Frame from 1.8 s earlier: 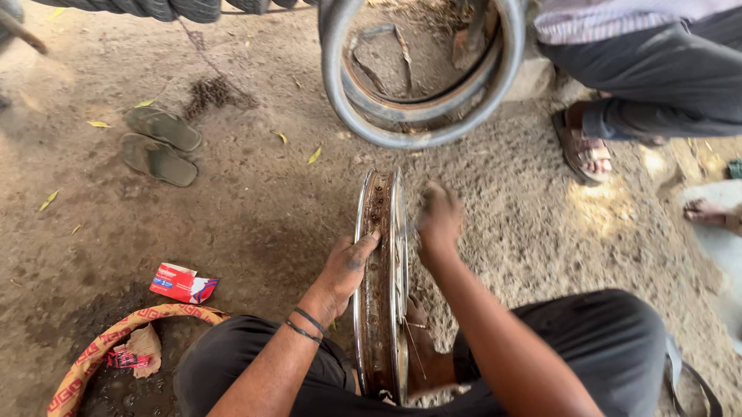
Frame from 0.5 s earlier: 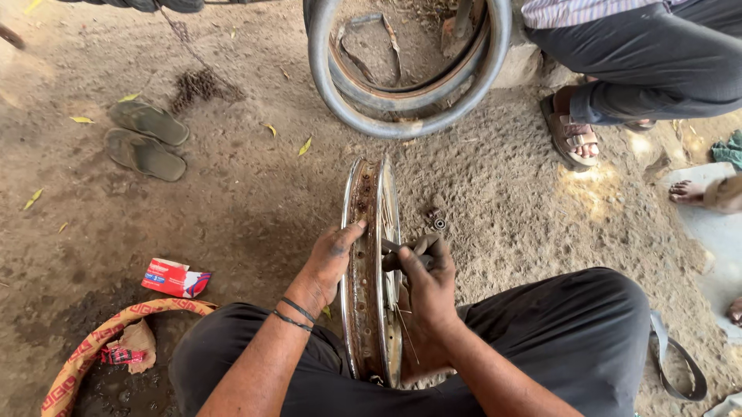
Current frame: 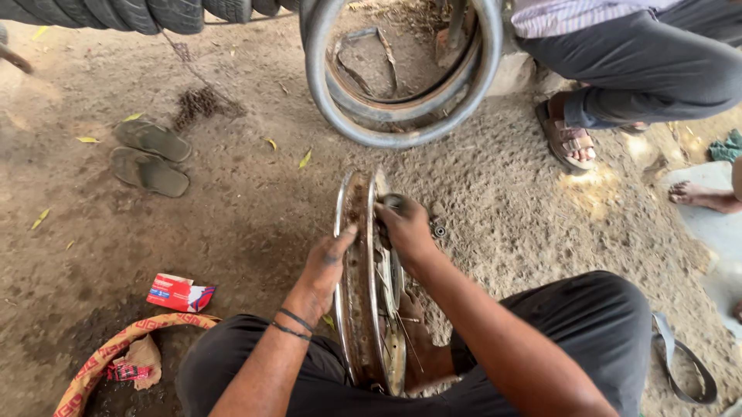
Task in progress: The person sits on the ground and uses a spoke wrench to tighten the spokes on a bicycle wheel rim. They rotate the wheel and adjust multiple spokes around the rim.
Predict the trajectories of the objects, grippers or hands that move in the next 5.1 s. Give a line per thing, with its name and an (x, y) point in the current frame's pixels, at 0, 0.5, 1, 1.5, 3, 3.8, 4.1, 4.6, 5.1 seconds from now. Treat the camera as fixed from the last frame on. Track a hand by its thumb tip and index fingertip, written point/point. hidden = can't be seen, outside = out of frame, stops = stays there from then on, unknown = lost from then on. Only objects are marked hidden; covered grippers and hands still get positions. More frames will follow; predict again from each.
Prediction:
flat metal spoke wrench: (390, 204) (385, 202) (391, 209) (398, 253) (399, 220) (394, 258) (394, 214) (391, 237) (396, 251)
left hand: (355, 230)/(357, 232) (355, 234)/(365, 248) (354, 233)/(367, 242) (353, 232)/(359, 243) (349, 234)/(353, 235) (351, 229)/(366, 241) (352, 236)/(361, 244) (345, 232)/(352, 238) (352, 233)/(363, 240)
right hand: (380, 204)/(377, 202) (378, 205)/(381, 192) (383, 211)/(390, 199) (392, 248)/(404, 250) (386, 210)/(390, 211) (386, 264)/(394, 263) (382, 223)/(382, 213) (390, 226)/(399, 223) (391, 248)/(393, 259)

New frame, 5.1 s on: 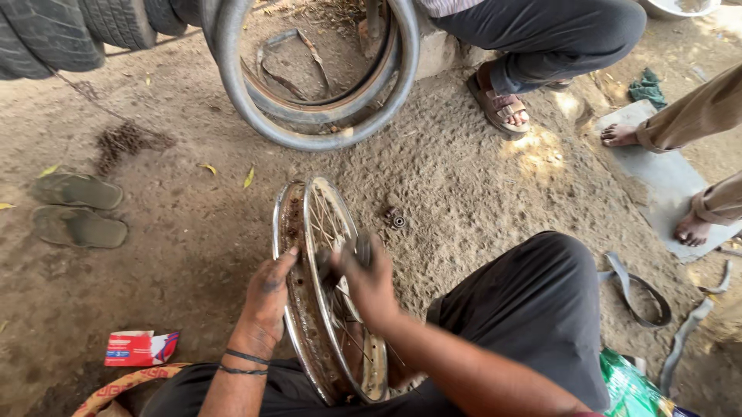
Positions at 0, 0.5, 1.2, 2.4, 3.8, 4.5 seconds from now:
flat metal spoke wrench: (339, 257) (334, 223) (338, 290) (335, 250) (320, 220) (323, 217)
right hand: (333, 256)/(338, 265) (324, 222)/(325, 225) (328, 290)/(331, 286) (324, 244)/(331, 241) (317, 216)/(314, 212) (318, 217)/(314, 217)

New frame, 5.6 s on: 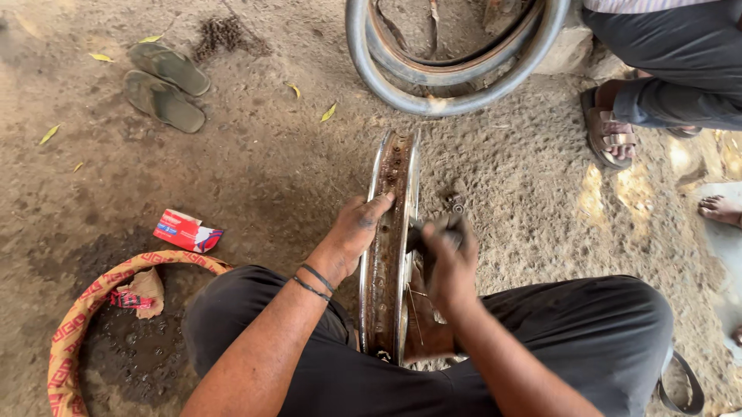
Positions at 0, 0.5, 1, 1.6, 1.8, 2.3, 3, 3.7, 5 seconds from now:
spoked metal wheel rim: (390, 246) (389, 251) (398, 239) (422, 224) (426, 224) (434, 225) (440, 226) (433, 226) (428, 232)
flat metal spoke wrench: (431, 229) (421, 187) hidden hidden hidden hidden hidden hidden hidden
left hand: (390, 196)/(395, 215) (395, 194)/(397, 215) (410, 182)/(392, 209) (424, 157)/(434, 150) (429, 159)/(432, 155) (434, 163)/(434, 163) (436, 161)/(432, 168) (434, 160)/(429, 172) (431, 159)/(425, 182)
right hand: (422, 229)/(431, 226) (421, 180)/(421, 180) (438, 218)/(445, 216) (420, 168)/(414, 170) (432, 184)/(426, 186) (466, 182)/(459, 183) (473, 181)/(465, 181) (477, 189)/(468, 188) (458, 190)/(448, 185)

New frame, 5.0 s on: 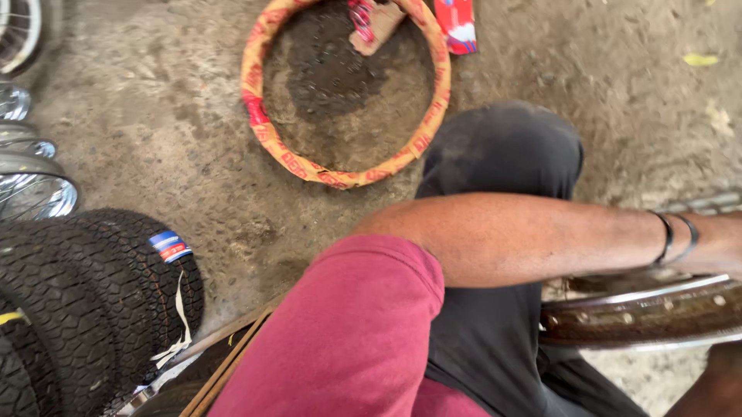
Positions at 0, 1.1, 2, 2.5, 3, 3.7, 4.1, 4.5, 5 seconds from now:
spoked metal wheel rim: (643, 290) (663, 233) (722, 277) outside (732, 283) (715, 274) (712, 279) (731, 285) (713, 277)
flat metal spoke wrench: hidden hidden (733, 250) (705, 241) (725, 245) outside (738, 281) outside outside
left hand: outside/(734, 266) (738, 199)/(691, 197) outside outside outside (733, 211)/outside (734, 214)/outside outside (730, 213)/outside
right hand: outside/(740, 296) outside (729, 226)/outside (697, 225)/outside (721, 231)/(714, 217) outside outside/(730, 274) outside/(727, 280) outside

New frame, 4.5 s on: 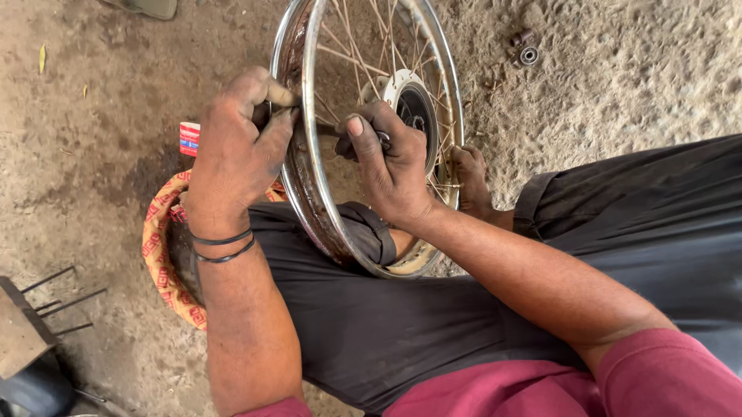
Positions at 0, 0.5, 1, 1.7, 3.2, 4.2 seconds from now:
flat metal spoke wrench: (350, 134) (368, 115) (356, 84) (363, 81) (376, 112) (362, 120)
left hand: (288, 117)/(282, 110) (290, 114)/(290, 108) (295, 111)/(294, 107) (296, 116)/(297, 105) (293, 110)/(291, 97) (297, 112)/(296, 105)
right hand: (362, 120)/(351, 134) (390, 89)/(378, 107) (358, 76)/(346, 89) (355, 54)/(351, 75) (364, 106)/(363, 110) (340, 116)/(350, 98)

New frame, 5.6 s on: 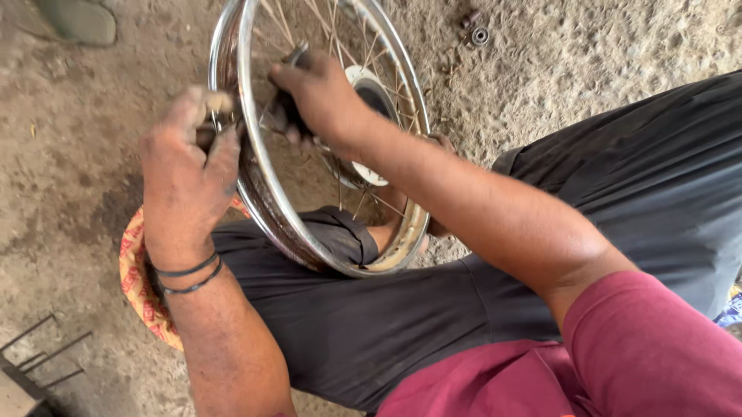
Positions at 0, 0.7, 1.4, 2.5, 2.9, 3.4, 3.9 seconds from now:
flat metal spoke wrench: (282, 79) (279, 85) (283, 133) (279, 122) (282, 115) stops
left hand: (231, 130)/(227, 108) (227, 126)/(223, 110) (228, 128)/(227, 111) (233, 125)/(227, 110) (229, 124)/(223, 105) (237, 116)/(228, 106) (235, 115)/(228, 109)
right hand: (271, 60)/(273, 79) (271, 67)/(272, 75) (277, 131)/(270, 111) (260, 133)/(259, 119) (260, 127)/(253, 109) stops

